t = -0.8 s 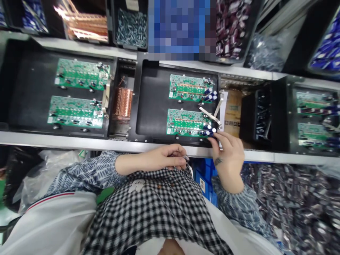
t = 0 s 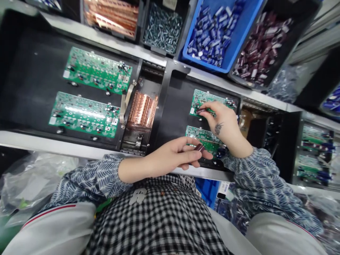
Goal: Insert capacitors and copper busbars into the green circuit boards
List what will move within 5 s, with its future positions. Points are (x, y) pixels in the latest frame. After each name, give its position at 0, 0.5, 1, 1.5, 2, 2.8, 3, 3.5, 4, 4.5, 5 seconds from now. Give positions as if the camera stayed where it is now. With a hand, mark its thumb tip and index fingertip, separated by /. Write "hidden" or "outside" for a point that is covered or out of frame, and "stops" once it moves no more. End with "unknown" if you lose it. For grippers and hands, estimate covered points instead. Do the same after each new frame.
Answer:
black tray with two green circuit boards: (195, 120) (195, 120) (195, 120) (195, 120) (195, 120) (195, 120) (218, 129) (260, 140) (280, 150) outside outside
black tray with two green circuit boards: (64, 81) (64, 81) (64, 81) (64, 81) (64, 81) (97, 92) (119, 98) (165, 112) (187, 121) (191, 119) (191, 119)
maroon capacitor: (199, 148) (197, 139) (211, 113) (207, 114) (211, 114) (211, 114) (211, 114) (211, 114) (211, 114) hidden hidden
maroon capacitor: hidden hidden (201, 152) (205, 148) (225, 116) (224, 117) (238, 122) hidden hidden hidden hidden
left hand: (206, 152)/(203, 150) (199, 132)/(202, 145) (211, 161)/(214, 151) (216, 155)/(205, 149) (156, 153)/(153, 136) (149, 155)/(150, 141) (168, 158)/(169, 145) (207, 173)/(207, 152) (222, 196)/(225, 171) (155, 34)/(156, 30) (172, 24)/(174, 28)
right hand: (200, 112)/(197, 110) (196, 117)/(195, 111) (211, 114)/(208, 112) (206, 118)/(204, 113) (220, 118)/(218, 116) (221, 117)/(217, 119) (235, 122)/(230, 122) (251, 137)/(259, 123) (233, 157)/(227, 159) (244, 155)/(255, 143) (237, 146)/(243, 134)

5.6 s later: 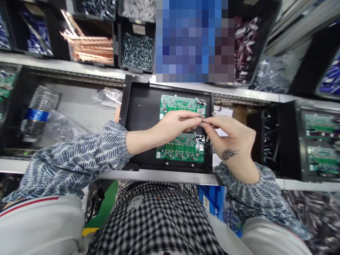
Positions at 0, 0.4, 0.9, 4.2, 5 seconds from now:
small dark capacitor: (202, 120) (206, 103) (204, 104) (201, 109) hidden
left hand: (203, 118)/(203, 119) (194, 116)/(194, 126) (189, 109)/(189, 118) unknown
right hand: (206, 122)/(201, 122) (206, 102)/(205, 105) (205, 105)/(203, 104) (207, 144)/(202, 138) (202, 141)/(200, 137)

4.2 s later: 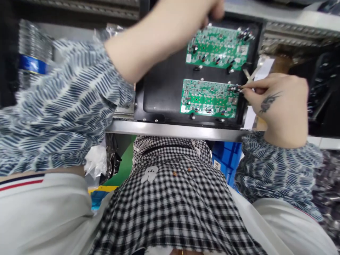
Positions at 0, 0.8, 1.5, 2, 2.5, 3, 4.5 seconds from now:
copper busbar: hidden (242, 39) (241, 41) (243, 42) (245, 42) (236, 27) (224, 24)
copper busbar: hidden (243, 50) (241, 53) (243, 54) (245, 55) (230, 46) hidden
spare copper busbars: hidden (246, 35) (245, 37) (247, 38) (249, 39) (238, 24) outside
right hand: (247, 91)/(237, 88) (241, 88)/(234, 88) (247, 90)/(238, 89) (239, 88)/(242, 95) (235, 89)/(236, 96) (241, 48)/(237, 42) (225, 30)/(216, 24)

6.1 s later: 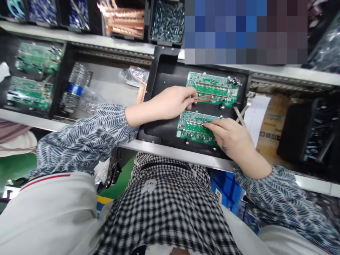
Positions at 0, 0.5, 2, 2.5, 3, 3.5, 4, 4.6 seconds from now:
spare copper busbars: (201, 98) (200, 82) (137, 2) stops
handful of blue capacitors: hidden hidden hidden hidden outside (213, 70) (223, 124) (214, 122)
blue capacitor: hidden hidden hidden hidden hidden hidden (255, 116) (244, 93)
left hand: (191, 100)/(194, 104) (190, 91)/(196, 90) (239, 34)/(224, 21) (237, 29)/(228, 31) outside/(226, 8) (234, 55)/(231, 67) (241, 110)/(245, 116) (236, 115)/(232, 120)
right hand: (213, 129)/(201, 126) (213, 129)/(203, 126) (206, 131)/(196, 132) (200, 135)/(191, 134) (237, 100)/(234, 103) (222, 106)/(223, 91) (245, 116)/(247, 107) (243, 93)/(239, 93)

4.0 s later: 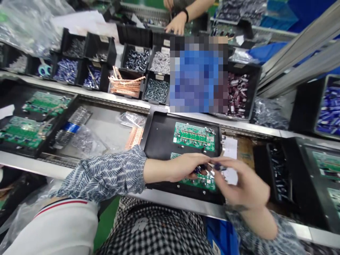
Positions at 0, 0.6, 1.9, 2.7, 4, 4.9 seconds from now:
handful of blue capacitors: (200, 169) (194, 166) (196, 170) (196, 166) (202, 161) (207, 172)
blue capacitor: (218, 167) (214, 140) stops
blue capacitor: hidden hidden (219, 147) (229, 147) (212, 146) (213, 148)
blue capacitor: hidden hidden hidden hidden (210, 163) (219, 143)
left hand: (210, 158)/(214, 163) (209, 161)/(207, 165) (204, 169)/(211, 172) (205, 157)/(207, 162) (208, 162)/(209, 164) (220, 170)/(218, 172)
right hand: (213, 165)/(211, 159) (213, 140)/(211, 139) (219, 151)/(217, 147) (221, 148)/(223, 143) (211, 148)/(213, 149) (218, 144)/(216, 142)

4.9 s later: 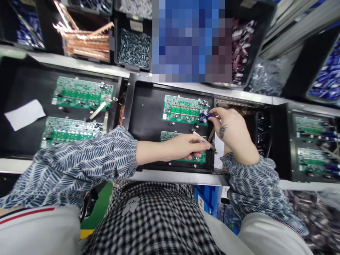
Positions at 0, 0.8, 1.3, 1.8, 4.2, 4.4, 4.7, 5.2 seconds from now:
handful of blue capacitors: (197, 147) (194, 143) (200, 143) (200, 140) hidden hidden hidden hidden
blue capacitor: hidden (202, 141) (213, 121) (211, 123) (219, 130) stops
blue capacitor: hidden hidden hidden hidden hidden (180, 60) (191, 105) (218, 164)
left hand: (211, 144)/(208, 146) (206, 139)/(201, 144) (205, 146)/(207, 146) (202, 135)/(200, 142) (180, 65)/(185, 62) (186, 54)/(190, 48) (191, 101)/(198, 97) (210, 163)/(231, 150)
right hand: (210, 117)/(207, 115) (207, 143)/(201, 140) (213, 123)/(212, 121) (212, 124)/(210, 126) (207, 162)/(209, 162) (207, 161)/(209, 162) (205, 165)/(205, 162) (212, 166)/(214, 158)

